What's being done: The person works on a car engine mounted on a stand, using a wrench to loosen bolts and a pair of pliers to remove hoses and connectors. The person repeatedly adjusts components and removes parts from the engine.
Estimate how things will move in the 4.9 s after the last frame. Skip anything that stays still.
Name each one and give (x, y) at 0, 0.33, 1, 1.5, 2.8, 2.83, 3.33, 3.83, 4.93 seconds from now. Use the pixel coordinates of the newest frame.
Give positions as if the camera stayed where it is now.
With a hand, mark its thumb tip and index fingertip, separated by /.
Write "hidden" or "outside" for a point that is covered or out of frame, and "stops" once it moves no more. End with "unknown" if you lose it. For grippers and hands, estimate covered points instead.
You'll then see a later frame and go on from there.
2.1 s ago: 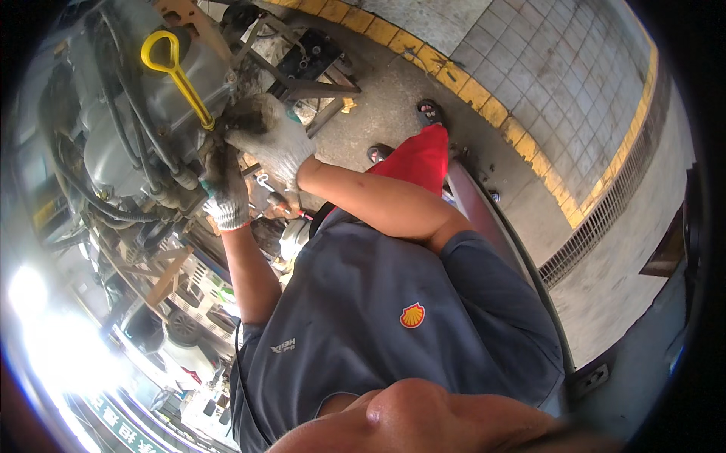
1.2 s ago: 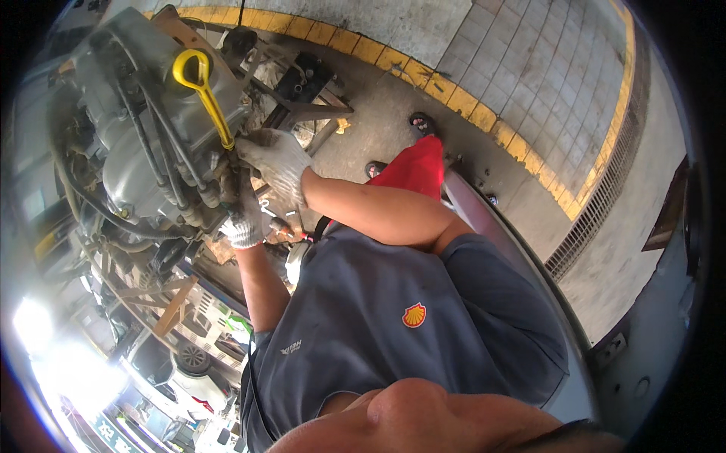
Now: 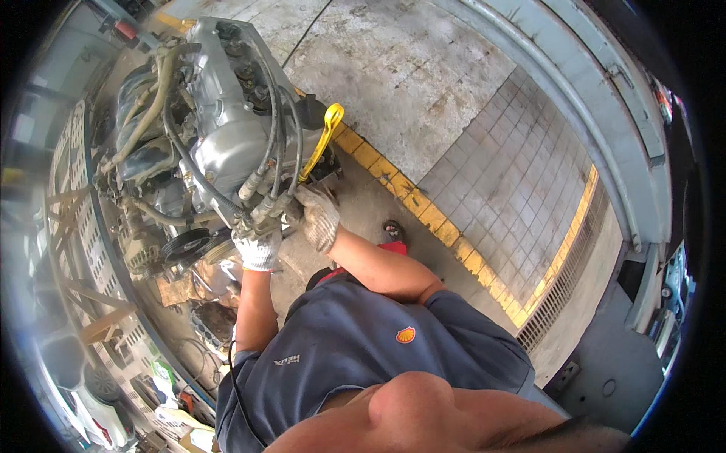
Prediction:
ratchet wrench with black handle: hidden hidden hidden hidden (259, 257) (259, 257) (259, 257) (260, 260) (323, 294)
left hand: (271, 211)/(278, 195) (276, 207)/(274, 192) (270, 209)/(264, 194) (258, 237)/(250, 224) (260, 388)/(266, 385) (259, 385)/(265, 382) (269, 322)/(272, 321) (281, 324)/(283, 323) (331, 308)/(334, 302)
right hand: (297, 186)/(283, 186) (295, 183)/(287, 181) (288, 179)/(279, 181) (307, 188)/(291, 190) (253, 285)/(259, 280) (254, 282)/(260, 278) (263, 270)/(273, 265) (268, 268)/(278, 260) (320, 327)/(333, 314)

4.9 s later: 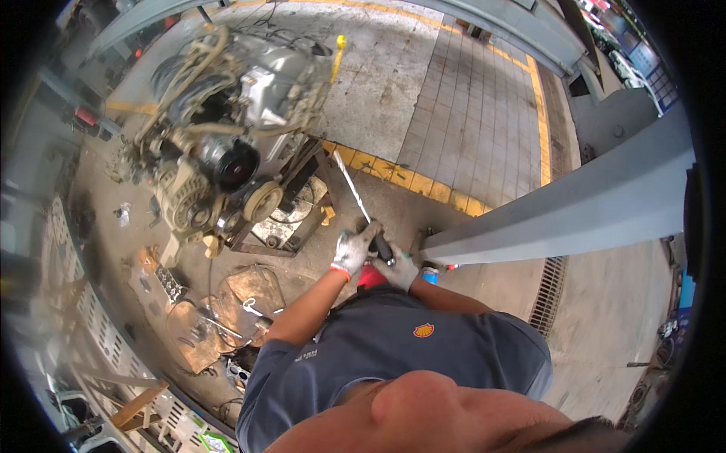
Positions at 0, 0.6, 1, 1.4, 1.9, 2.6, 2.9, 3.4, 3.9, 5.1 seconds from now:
ratchet wrench with black handle: (364, 212) (360, 165) (368, 150) (363, 152) (363, 155) (361, 156) stops
left hand: (376, 227)/(376, 228) (367, 175)/(367, 175) (371, 163)/(373, 157) (366, 164)/(368, 161) (370, 158)/(369, 157) (369, 162)/(368, 159) (361, 170)/(364, 164) (319, 156)/(300, 148) (309, 148)/(295, 142) (309, 152)/(292, 148)
right hand: (373, 263)/(378, 249) (377, 206)/(378, 195) (403, 190)/(404, 179) (391, 205)/(386, 194) (385, 190)/(385, 181) (382, 203)/(383, 188) (378, 199)/(379, 188) (376, 199)/(376, 194) (380, 200)/(379, 180) (377, 196)/(372, 190)

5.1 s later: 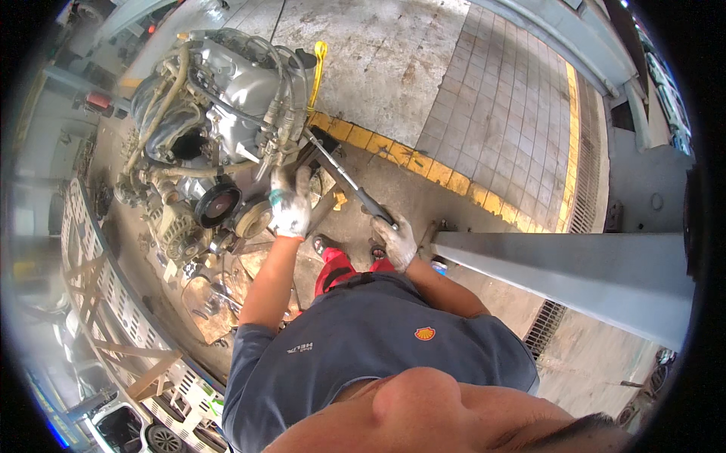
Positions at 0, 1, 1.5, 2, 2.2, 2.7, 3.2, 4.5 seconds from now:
ratchet wrench with black handle: (353, 183) (358, 179) (351, 180) (354, 186) (353, 186) (354, 186) (353, 188) (442, 88)
left hand: (303, 168)/(287, 160) (314, 144)/(318, 135) (318, 143)/(325, 137) (318, 144)/(325, 136) (317, 143)/(325, 135) (316, 144)/(322, 136) (313, 137)/(320, 132) (299, 252)/(301, 251)
right hand: (371, 221)/(369, 210) (384, 214)/(385, 194) (380, 220)/(375, 205) (377, 222)/(378, 205) (380, 220)/(375, 208) (377, 221)/(367, 210) (371, 228)/(372, 201) (466, 124)/(470, 105)

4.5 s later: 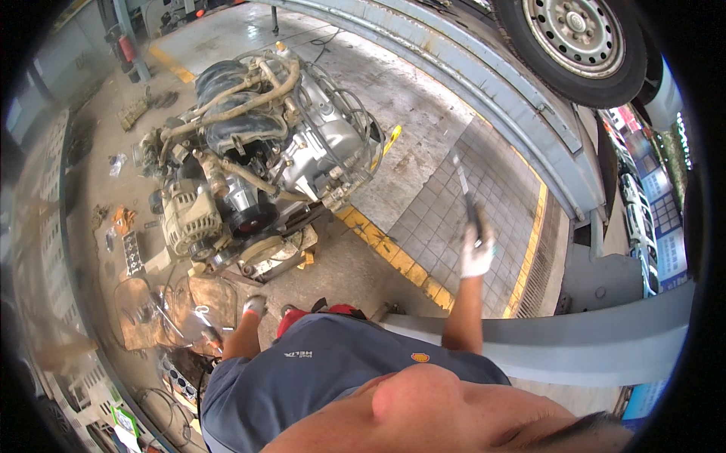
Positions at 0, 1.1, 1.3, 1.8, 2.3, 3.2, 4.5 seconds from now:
ratchet wrench with black handle: (467, 196) (434, 7) (430, 6) hidden hidden hidden hidden
long dusty tan rubber hose: (233, 112) (233, 112) (233, 112) (233, 112) (242, 134) (239, 156) (236, 133)
left hand: (266, 294)/(266, 294) (234, 337)/(228, 341) (185, 324)/(179, 327) (158, 237)/(145, 224) (174, 189)/(166, 174) (168, 197)/(165, 187) (177, 183)/(164, 170)
right hand: (468, 226)/(476, 212) (450, 25)/(445, 19) (368, 49)/(355, 43) (312, 69)/(296, 66) (314, 122)/(300, 110) (313, 134)/(295, 107) (316, 73)/(315, 64)

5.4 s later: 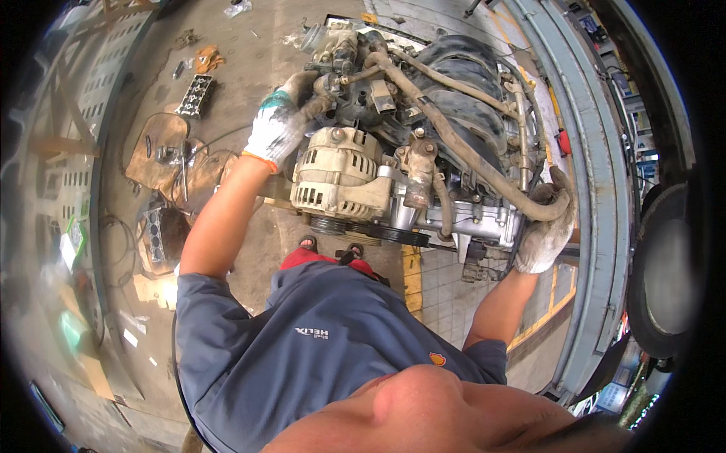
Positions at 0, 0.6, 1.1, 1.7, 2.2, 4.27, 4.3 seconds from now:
long dusty tan rubber hose: (451, 139) (445, 154) (445, 158) (445, 155) (450, 149) (393, 182) (400, 182)
left hand: (325, 102)/(319, 82) (326, 102)/(325, 88) (327, 104)/(324, 89) (326, 109)/(320, 91) (334, 94)/(328, 94) (464, 255)/(505, 213) (468, 250)/(507, 212)
right hand: (564, 193)/(553, 171) (556, 202)/(553, 179) (556, 204)/(554, 183) (557, 198)/(550, 174) (562, 203)/(556, 180) (491, 237)/(509, 206) (497, 239)/(516, 209)

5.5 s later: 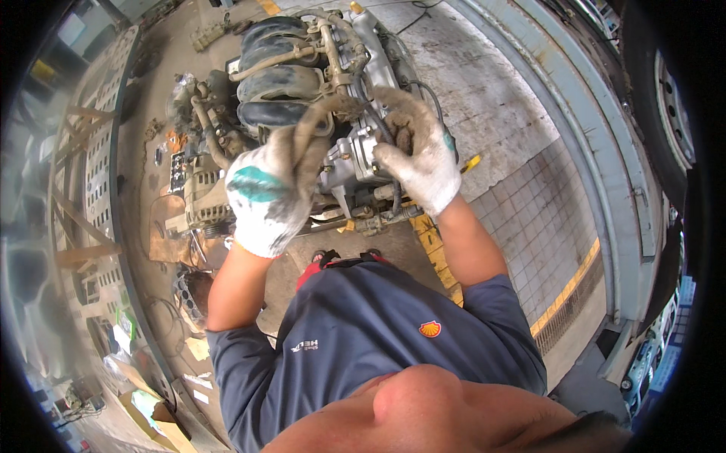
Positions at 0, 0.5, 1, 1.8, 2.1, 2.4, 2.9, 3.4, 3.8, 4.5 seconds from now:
long dusty tan rubber hose: (244, 170) (247, 159) (253, 142) (259, 148) (274, 133) (285, 136) (297, 129) (328, 129) (337, 106) (293, 118)
left hand: (319, 146)/(316, 111) (325, 139)/(316, 120) (351, 128)/(350, 93) (359, 137)/(357, 103) (359, 122)/(368, 87) (352, 131)/(362, 101) (338, 137)/(347, 108) (350, 139)/(361, 106) (365, 124)/(367, 95) (379, 116)/(373, 98)
right hand: (373, 148)/(378, 98) (363, 177)/(357, 146) (381, 173)/(376, 144) (384, 169)/(382, 136) (388, 165)/(387, 134) (420, 138)/(423, 109) (397, 131)/(401, 102) (392, 132)/(398, 104) (419, 157)/(435, 113) (478, 188)/(484, 169)

